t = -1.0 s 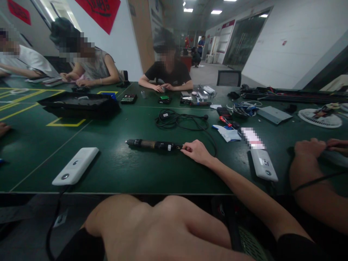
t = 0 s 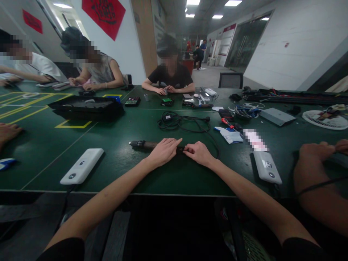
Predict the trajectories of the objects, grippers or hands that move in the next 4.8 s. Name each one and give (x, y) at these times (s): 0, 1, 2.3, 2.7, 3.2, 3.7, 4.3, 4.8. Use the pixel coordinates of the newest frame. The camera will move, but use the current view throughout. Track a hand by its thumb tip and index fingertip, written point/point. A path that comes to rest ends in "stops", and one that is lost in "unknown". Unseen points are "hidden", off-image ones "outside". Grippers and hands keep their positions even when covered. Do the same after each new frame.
left hand: (177, 149)/(183, 141) (179, 151)/(181, 148) stops

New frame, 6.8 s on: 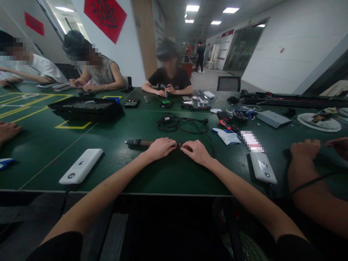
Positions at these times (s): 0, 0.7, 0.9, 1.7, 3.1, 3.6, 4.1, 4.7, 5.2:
black electric screwdriver: (152, 144) (92, 140) (91, 140) (108, 139) (149, 142) (150, 141) (155, 146) stops
left hand: (176, 148)/(176, 147) (121, 130)/(119, 131) (120, 129)/(118, 129) (157, 133)/(156, 131) (168, 151)/(173, 149) (165, 149)/(172, 144) (176, 154)/(179, 150) (177, 153)/(180, 150) (179, 153)/(180, 149)
right hand: (183, 149)/(183, 148) (186, 150)/(183, 146) (186, 150)/(183, 146) (187, 148)/(183, 145) (181, 161)/(178, 163) (180, 154)/(180, 155) (183, 153)/(183, 154) (183, 156)/(182, 155) (185, 153)/(185, 152)

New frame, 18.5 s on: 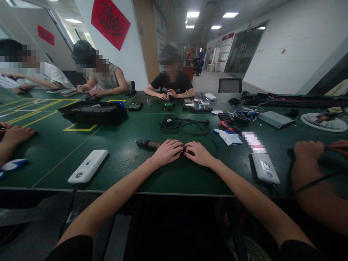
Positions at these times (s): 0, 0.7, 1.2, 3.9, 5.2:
black electric screwdriver: (159, 146) (159, 147) (159, 146) (113, 131) (113, 133)
black power cord: (186, 127) (186, 126) (186, 126) (176, 126) (176, 126)
left hand: (181, 153)/(183, 150) (181, 153)/(182, 149) (181, 153)/(183, 149) (138, 127)/(138, 127) (138, 131)/(137, 127)

